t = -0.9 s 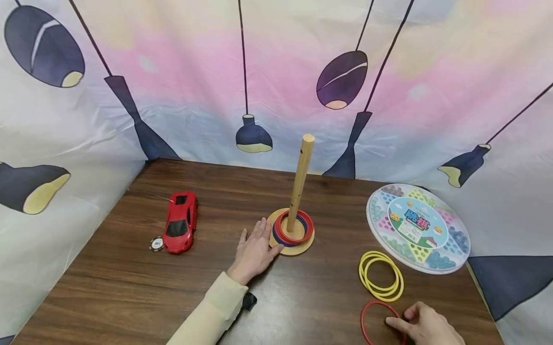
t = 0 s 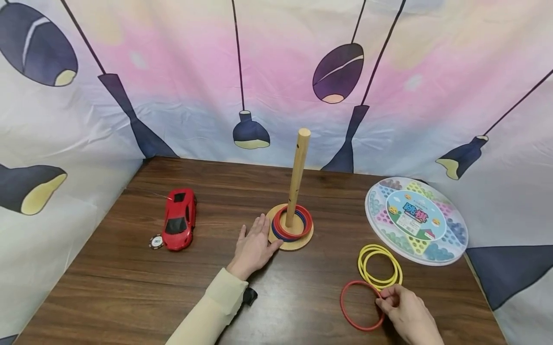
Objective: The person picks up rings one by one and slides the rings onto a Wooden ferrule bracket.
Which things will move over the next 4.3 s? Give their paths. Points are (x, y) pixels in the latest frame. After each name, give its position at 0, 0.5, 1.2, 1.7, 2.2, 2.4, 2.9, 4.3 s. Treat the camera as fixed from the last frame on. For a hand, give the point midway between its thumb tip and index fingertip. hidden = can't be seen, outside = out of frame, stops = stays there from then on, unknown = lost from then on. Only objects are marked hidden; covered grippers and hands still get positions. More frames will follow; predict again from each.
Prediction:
red plastic ring: (362, 306) (353, 288) (341, 256) (341, 240) (347, 224) (344, 220) (342, 201) (312, 151)
right hand: (374, 301) (364, 283) (352, 253) (355, 240) (363, 227) (361, 223) (359, 206) (331, 157)

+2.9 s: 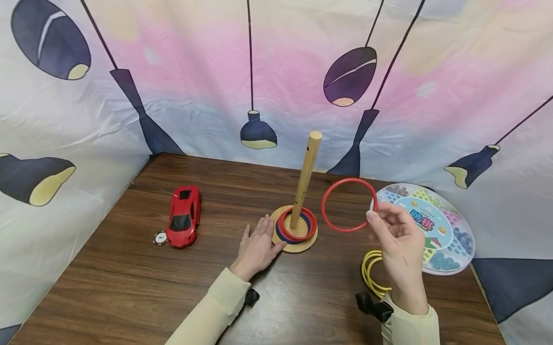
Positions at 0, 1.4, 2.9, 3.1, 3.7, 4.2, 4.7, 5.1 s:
red plastic ring: (350, 205) (323, 153) (307, 180) (307, 193) (302, 220) (300, 224) stops
right hand: (367, 210) (341, 160) (319, 180) (317, 190) (311, 213) (307, 217) (310, 218) (325, 221)

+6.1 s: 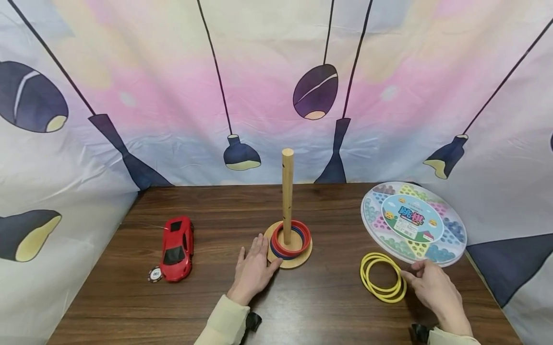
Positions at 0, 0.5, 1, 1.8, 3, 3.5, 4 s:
yellow plastic ring: (381, 275) (380, 274) (379, 274) (380, 274) (375, 261) (374, 243) (364, 223)
right hand: (400, 272) (394, 274) (390, 274) (391, 273) (385, 258) (385, 241) (376, 228)

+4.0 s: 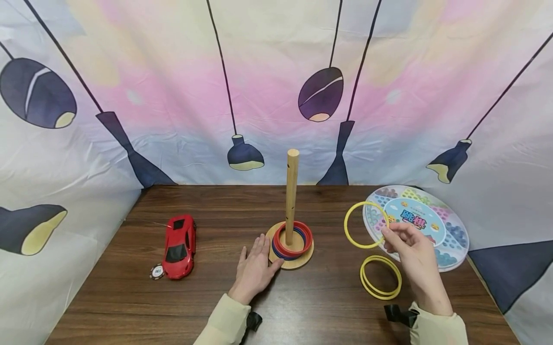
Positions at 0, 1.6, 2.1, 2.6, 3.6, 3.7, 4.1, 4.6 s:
yellow plastic ring: (366, 225) (305, 169) (292, 179) (290, 205) (297, 235) stops
right hand: (379, 230) (322, 172) (306, 179) (301, 202) (306, 231) stops

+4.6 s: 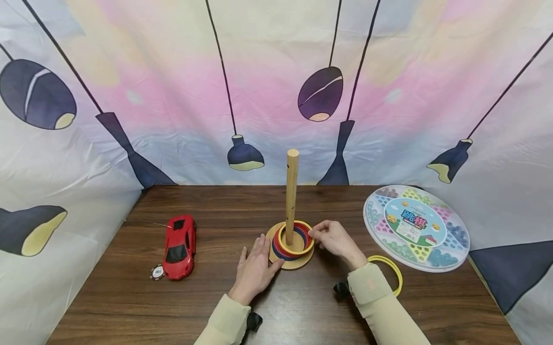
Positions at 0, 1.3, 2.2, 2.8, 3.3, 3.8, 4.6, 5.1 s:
yellow plastic ring: hidden (381, 276) (382, 276) (381, 276) (379, 276) (373, 266) (359, 228) (350, 204)
right hand: (305, 234) (379, 249) (391, 274) (391, 275) (390, 273) (384, 264) (371, 228) (362, 204)

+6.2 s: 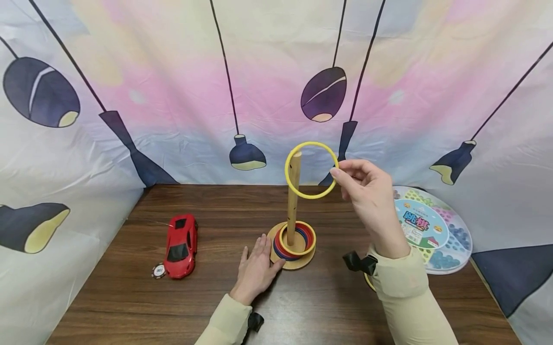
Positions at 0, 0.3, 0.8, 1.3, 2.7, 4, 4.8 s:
yellow plastic ring: (312, 171) (306, 171) (296, 180) (293, 215) (298, 239) stops
right hand: (329, 169) (323, 168) (311, 177) (304, 209) (308, 233) (362, 250) (391, 277)

